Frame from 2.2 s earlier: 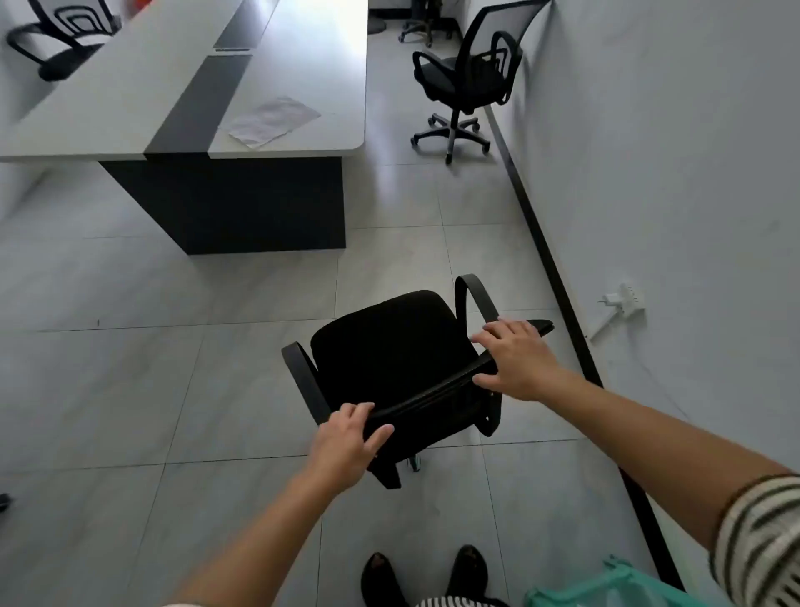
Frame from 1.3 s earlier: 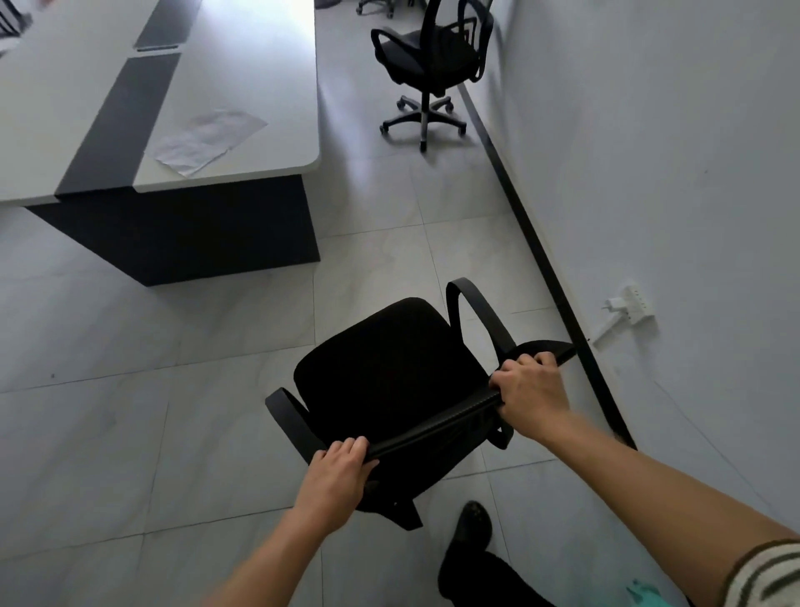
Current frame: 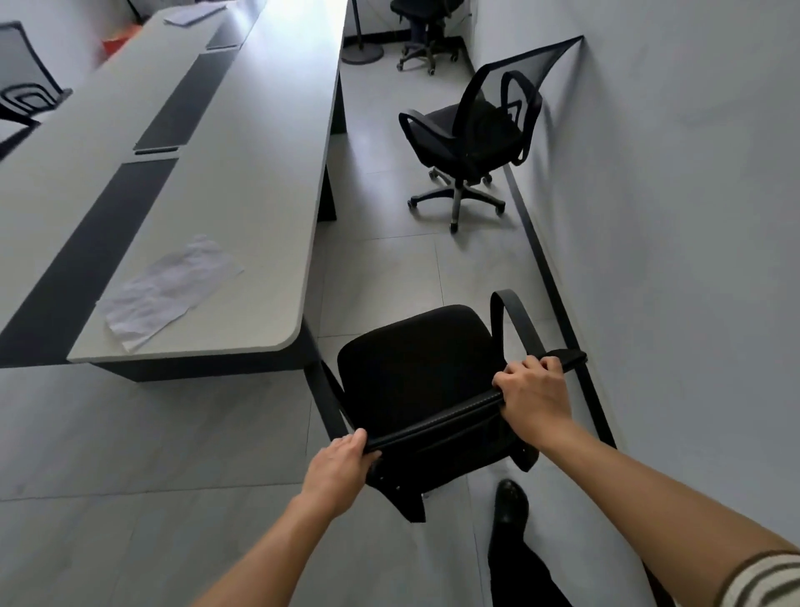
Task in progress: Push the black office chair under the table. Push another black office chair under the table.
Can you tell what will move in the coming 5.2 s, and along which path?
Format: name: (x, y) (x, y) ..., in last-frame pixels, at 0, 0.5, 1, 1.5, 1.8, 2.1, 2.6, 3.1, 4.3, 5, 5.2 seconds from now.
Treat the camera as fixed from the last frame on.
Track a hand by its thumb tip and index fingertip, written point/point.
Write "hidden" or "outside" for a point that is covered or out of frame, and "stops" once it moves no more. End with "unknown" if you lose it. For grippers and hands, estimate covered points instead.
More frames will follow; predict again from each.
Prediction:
black mesh office chair: (431, 394) (465, 275) (398, 206) (370, 162) (370, 152) (364, 146) (362, 134) (321, 255) stops
black mesh office chair: (469, 135) (469, 135) (469, 135) (469, 135) (469, 135) (469, 135) (469, 135) (469, 135) (477, 138) (440, 116) (420, 112)
left hand: (379, 446)/(365, 453) (447, 320)/(435, 328) (393, 246)/(385, 254) (366, 190)/(364, 198) (367, 174)/(366, 184) (342, 170)/(341, 178) (347, 162)/(342, 171) (432, 116)/(437, 107) (510, 44)/(497, 64) (476, 26)/(460, 47) (459, 18)/(443, 40)
right hand: (497, 394)/(499, 392) (534, 257)/(530, 262) (454, 190)/(452, 193) (401, 132)/(397, 139) (391, 119)/(383, 121) (382, 114)/(371, 113) (380, 105)/(373, 104) (516, 98)/(513, 96) (537, 38)/(538, 55) (488, 20)/(493, 33) (467, 18)/(472, 28)

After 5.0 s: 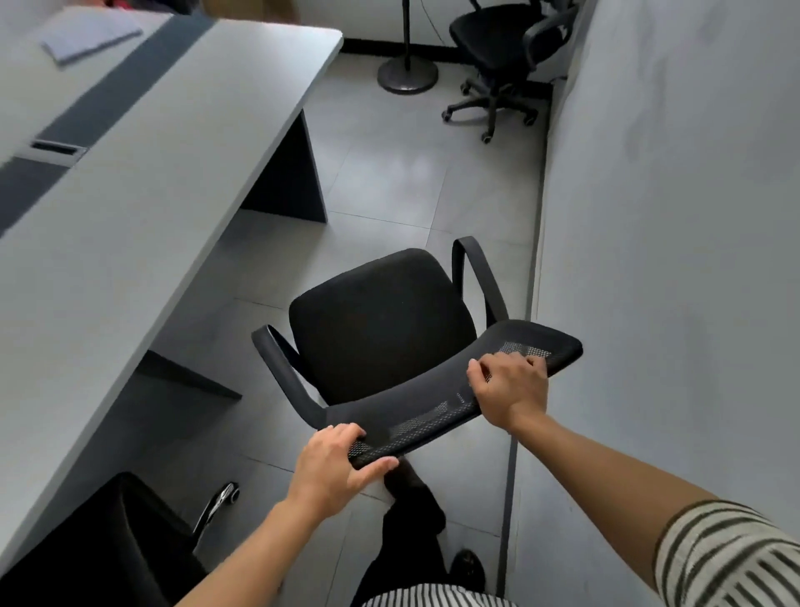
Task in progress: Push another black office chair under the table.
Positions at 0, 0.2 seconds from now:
black mesh office chair: (400, 350) (371, 323)
left hand: (397, 457)/(366, 438) (369, 391)/(344, 385)
right hand: (475, 361)/(483, 382) (435, 313)/(448, 326)

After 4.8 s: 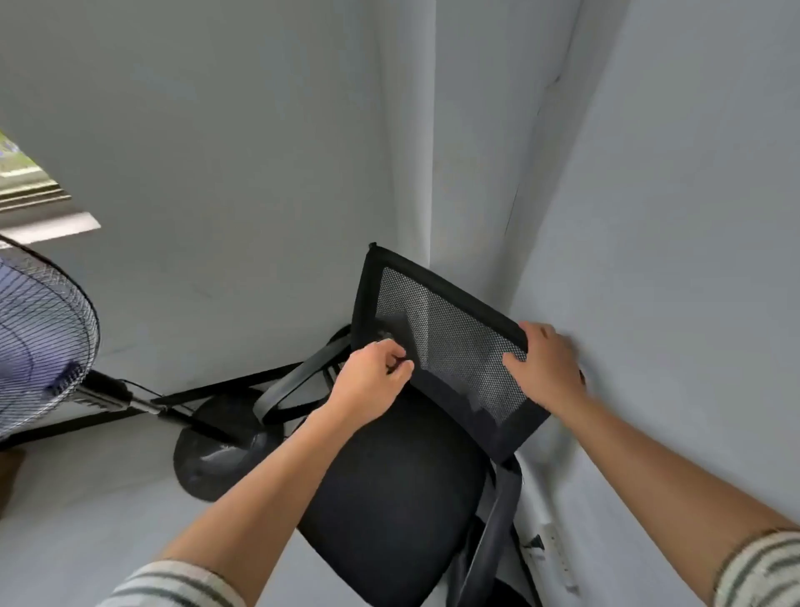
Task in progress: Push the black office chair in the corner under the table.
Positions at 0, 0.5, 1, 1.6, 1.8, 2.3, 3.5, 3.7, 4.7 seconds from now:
black mesh office chair: (410, 444) (399, 450) (288, 551) outside outside outside outside outside outside
left hand: (411, 361)/(406, 352) (437, 312)/(425, 308) (300, 466)/(294, 459) outside outside outside outside unknown
right hand: (506, 355)/(519, 330) (470, 371)/(488, 367) (339, 570)/(353, 571) (259, 597)/(262, 566) (188, 566)/(179, 543) outside outside outside outside

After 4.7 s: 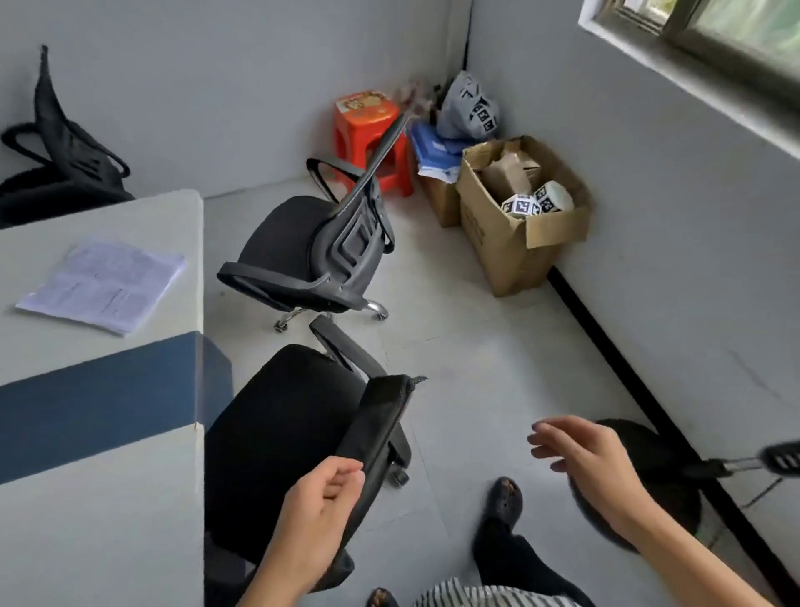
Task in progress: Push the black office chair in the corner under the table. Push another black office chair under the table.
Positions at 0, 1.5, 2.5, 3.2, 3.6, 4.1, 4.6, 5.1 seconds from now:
black mesh office chair with chrome base: (312, 250) (323, 242) (290, 221) (231, 209) (193, 217) (135, 237) (77, 272) (38, 309)
left hand: (362, 473)/(369, 469) (340, 180)/(342, 199) (285, 148)/(287, 149) (226, 112)/(237, 117) (193, 113)/(204, 111) (123, 119)/(130, 112) (45, 127)/(58, 126) outside/(1, 142)
right hand: (538, 428)/(529, 435) (389, 115)/(388, 117) (315, 91)/(325, 99) (229, 61)/(240, 73) (173, 60)/(186, 72) (90, 72)/(103, 83) outside/(13, 107) outside

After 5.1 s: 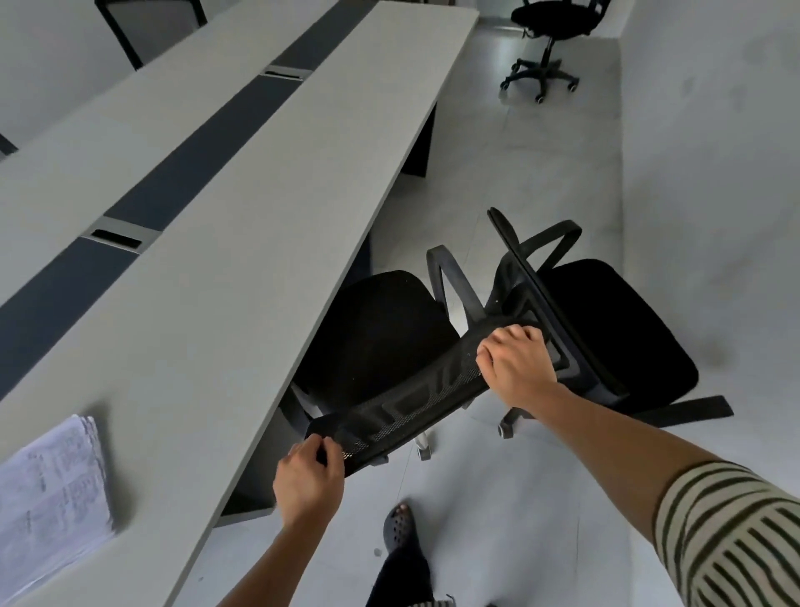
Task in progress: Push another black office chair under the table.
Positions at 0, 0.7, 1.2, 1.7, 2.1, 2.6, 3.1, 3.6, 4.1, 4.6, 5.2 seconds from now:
black mesh office chair with chrome base: (381, 360) (374, 335) (359, 316) (359, 316) (359, 316) (359, 316) (359, 316) (359, 316) (359, 316) (359, 316) hidden
black mesh office chair: (590, 335) (590, 335) (578, 333) (571, 337) (580, 290) (571, 228) (534, 180) (506, 135) (479, 107) (463, 87) (493, 39)
left hand: (326, 441)/(331, 466) (339, 366)/(338, 382) (538, 297)/(533, 301) (518, 236)/(514, 236) (535, 217)/(524, 220) (575, 182)/(556, 193) (554, 154)/(547, 161) (537, 120)/(537, 126) (495, 105)/(496, 114) (455, 101)/(456, 109) (527, 48)/(527, 50)
right hand: (486, 350)/(495, 362) (458, 303)/(460, 300) (605, 348)/(608, 332) (569, 311)/(560, 332) (608, 268)/(599, 293) (686, 182)/(685, 208) (640, 132)/(640, 142) (581, 88)/(585, 94) (529, 68)/(534, 74) (500, 73)/(504, 77) (590, 55)/(589, 54)

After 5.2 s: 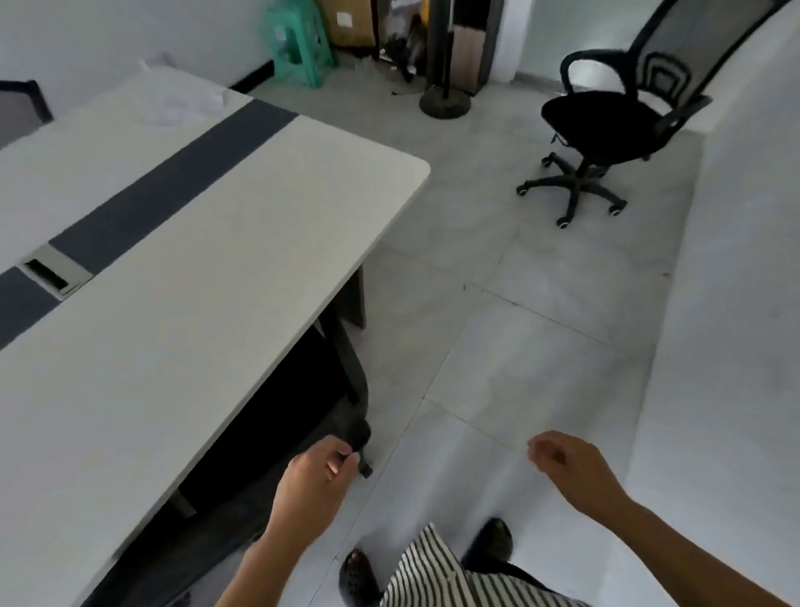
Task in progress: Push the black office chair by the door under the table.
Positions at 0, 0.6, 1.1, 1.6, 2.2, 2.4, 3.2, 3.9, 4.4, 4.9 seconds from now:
black mesh office chair: (615, 119) (615, 119) (615, 119) (615, 119) (615, 119) (615, 119) (608, 108) (548, 122) (503, 117) (473, 123)
left hand: (354, 457)/(353, 463) (515, 304)/(521, 301) (602, 137)/(603, 138) (688, 61)/(692, 58) outside/(711, 3) outside outside (678, 4)/outside outside/(589, 30) (571, 6)/(560, 28)
right hand: (528, 454)/(527, 453) (690, 326)/(685, 321) (736, 197)/(734, 193) outside/(799, 93) outside outside (754, 0)/(757, 7) outside outside/(603, 13) outside/(548, 5)

